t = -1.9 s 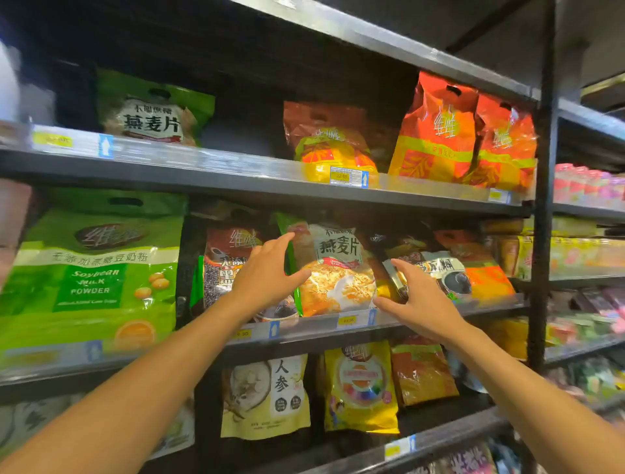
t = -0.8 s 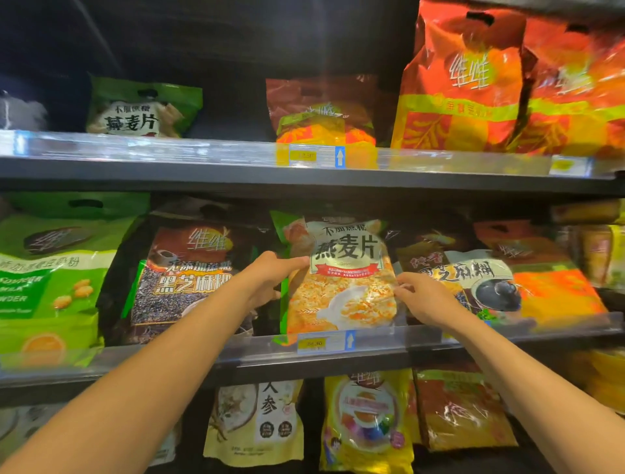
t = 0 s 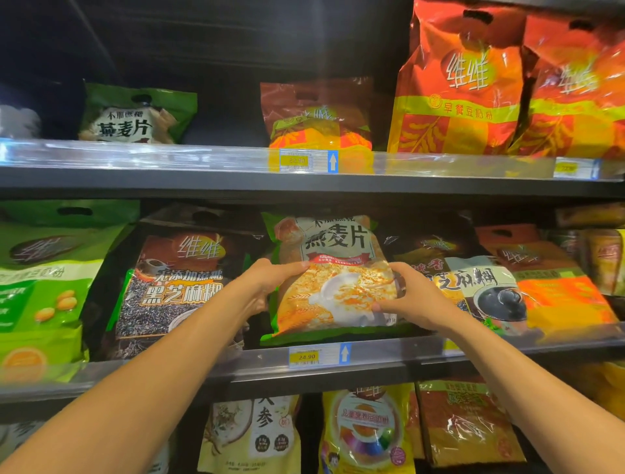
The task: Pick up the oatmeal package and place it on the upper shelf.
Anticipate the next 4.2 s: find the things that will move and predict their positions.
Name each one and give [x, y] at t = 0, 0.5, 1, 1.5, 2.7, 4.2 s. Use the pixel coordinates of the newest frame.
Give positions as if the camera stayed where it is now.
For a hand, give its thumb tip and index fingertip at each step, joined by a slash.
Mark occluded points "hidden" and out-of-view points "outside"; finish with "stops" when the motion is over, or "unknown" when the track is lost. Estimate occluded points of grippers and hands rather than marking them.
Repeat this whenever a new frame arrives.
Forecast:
green-edged oatmeal bag: [332, 274] [328, 274] [312, 284] [192, 313] outside [96, 116]
left hand: [312, 263]/[288, 268] [305, 253]/[266, 257] [274, 268]/[271, 280] [137, 302]/[142, 283] outside [55, 125]/[53, 125]
right hand: [371, 306]/[379, 268] [369, 299]/[376, 264] [361, 317]/[372, 279] [243, 393]/[281, 326] outside [119, 152]/[137, 139]

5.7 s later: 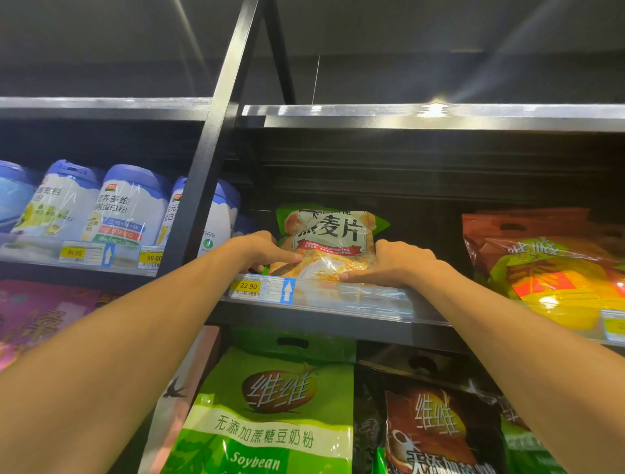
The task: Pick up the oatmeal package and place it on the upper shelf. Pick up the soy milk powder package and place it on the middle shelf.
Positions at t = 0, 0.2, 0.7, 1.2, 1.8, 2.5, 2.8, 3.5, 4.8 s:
green soy milk powder bag: [269, 430] [269, 430] [269, 430] [269, 430] [269, 430] [269, 430] [271, 440] [272, 437] [299, 446]
left hand: [302, 258]/[278, 249] [302, 259]/[278, 247] [300, 251]/[285, 229] [286, 277]/[281, 229] outside/[198, 378] outside/[180, 387] [229, 448]/[206, 397] [236, 461]/[215, 449] [222, 422]/[227, 440]
right hand: [335, 277]/[373, 259] [336, 278]/[372, 259] [351, 271]/[381, 248] [351, 301]/[371, 246] outside/[400, 433] outside outside outside outside

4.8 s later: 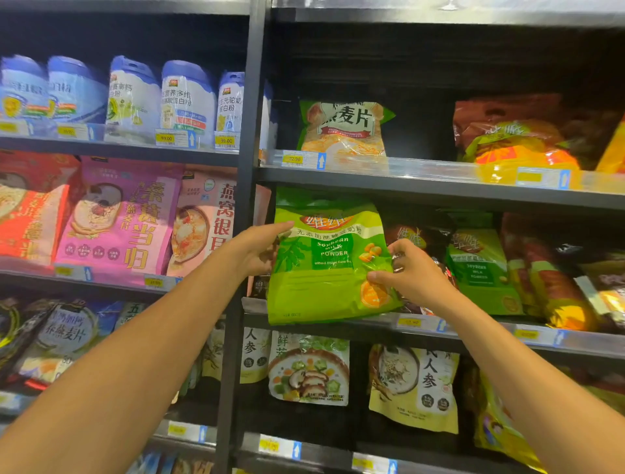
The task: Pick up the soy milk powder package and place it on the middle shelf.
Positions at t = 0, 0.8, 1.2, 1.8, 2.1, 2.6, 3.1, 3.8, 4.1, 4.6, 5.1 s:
green soy milk powder bag: [327, 256] [328, 327] [374, 374] [595, 460] outside outside [555, 286] [510, 274] [512, 275] [516, 277] [506, 270]
left hand: [296, 226]/[297, 236] [270, 300]/[283, 302] [312, 343]/[323, 339] [510, 408]/[519, 402] [605, 413]/[605, 403] [576, 321]/[577, 319] [511, 265]/[507, 257] [481, 256]/[474, 241] [499, 267]/[479, 250] [503, 314]/[465, 259] [492, 308]/[464, 273]
right hand: [367, 276]/[385, 251] [374, 401]/[388, 362] [413, 458]/[420, 429] outside outside outside [618, 293]/[600, 293] [555, 298]/[552, 285] [551, 315]/[554, 299] [555, 327]/[562, 301] [535, 317]/[555, 297]

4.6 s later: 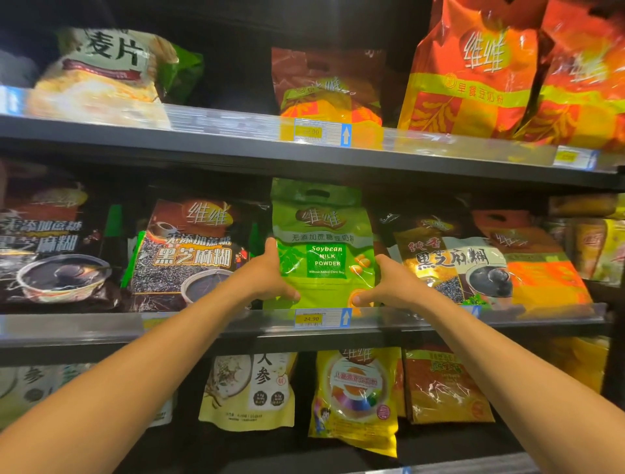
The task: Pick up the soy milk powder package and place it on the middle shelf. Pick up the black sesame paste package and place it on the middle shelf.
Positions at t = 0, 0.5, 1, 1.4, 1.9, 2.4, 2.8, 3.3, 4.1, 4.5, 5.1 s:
dark black sesame paste bag with green edges: [190, 252] [190, 252] [190, 252] [190, 252] [190, 252] [190, 252] [190, 252] [189, 254] [179, 244] [139, 238] [47, 240]
left hand: [298, 297]/[269, 236] [299, 289]/[278, 252] [294, 286]/[278, 251] [298, 271]/[298, 240] [266, 331]/[252, 274] [170, 371]/[153, 291] [131, 293]/[102, 234] [159, 266]/[157, 264] [145, 266]/[153, 257] [101, 253]/[107, 249] outside/[5, 246]
right hand: [351, 304]/[366, 274] [344, 293]/[367, 269] [344, 292]/[368, 264] [354, 279]/[371, 252] [353, 333]/[369, 288] [294, 371]/[321, 303] [216, 312]/[261, 260] [203, 289]/[263, 259] [197, 284]/[241, 256] [155, 268]/[209, 247] [65, 274]/[134, 251]

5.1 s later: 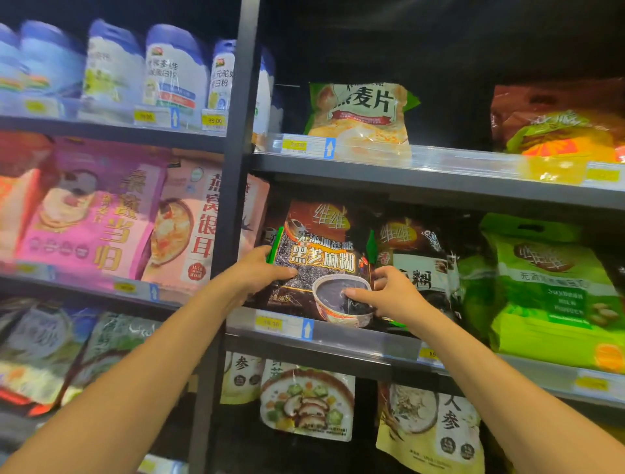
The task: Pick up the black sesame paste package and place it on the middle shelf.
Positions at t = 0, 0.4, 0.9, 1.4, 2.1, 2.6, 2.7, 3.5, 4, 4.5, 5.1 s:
dark black sesame paste bag with green edges: [322, 260] [315, 267] [309, 265] [309, 265] [294, 259] stops
left hand: [297, 273]/[290, 261] [283, 279]/[272, 240] [278, 295]/[260, 247] [275, 294]/[267, 238] [353, 321]/[333, 269] [580, 431]/[531, 345] outside/[604, 376] outside outside outside outside
right hand: [341, 292]/[371, 275] [337, 306]/[358, 284] [323, 312]/[344, 283] [322, 313]/[340, 284] [397, 315]/[410, 291] outside outside outside outside outside outside

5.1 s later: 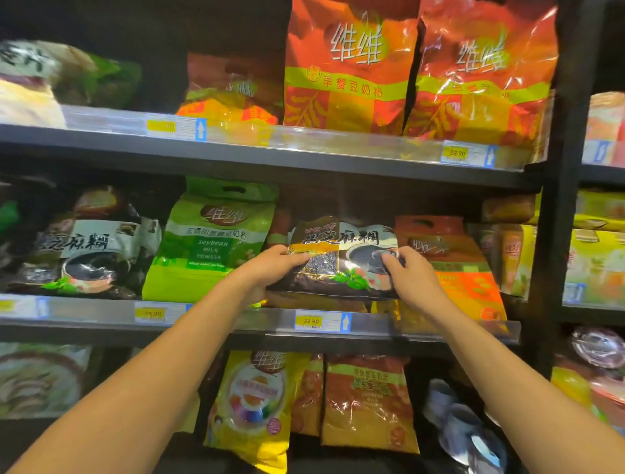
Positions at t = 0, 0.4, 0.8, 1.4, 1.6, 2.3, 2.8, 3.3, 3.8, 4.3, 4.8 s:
brown and gold black sesame paste bag: [342, 252] [347, 261] [351, 293] [292, 323] [249, 337] [25, 400] [31, 335] [69, 266] [98, 235] [105, 248] [106, 250]
left hand: [318, 251]/[301, 260] [318, 271]/[305, 261] [303, 322]/[291, 279] [201, 427]/[211, 396] [120, 465]/[140, 429] outside outside outside outside [8, 272]/[4, 271] [5, 285]/[3, 263]
right hand: [385, 253]/[387, 265] [397, 261]/[395, 273] [398, 272]/[379, 284] [324, 342]/[314, 337] [266, 362]/[264, 353] outside outside [35, 257]/[48, 258] [81, 224]/[90, 230] [75, 247]/[89, 251] [64, 289]/[80, 274]

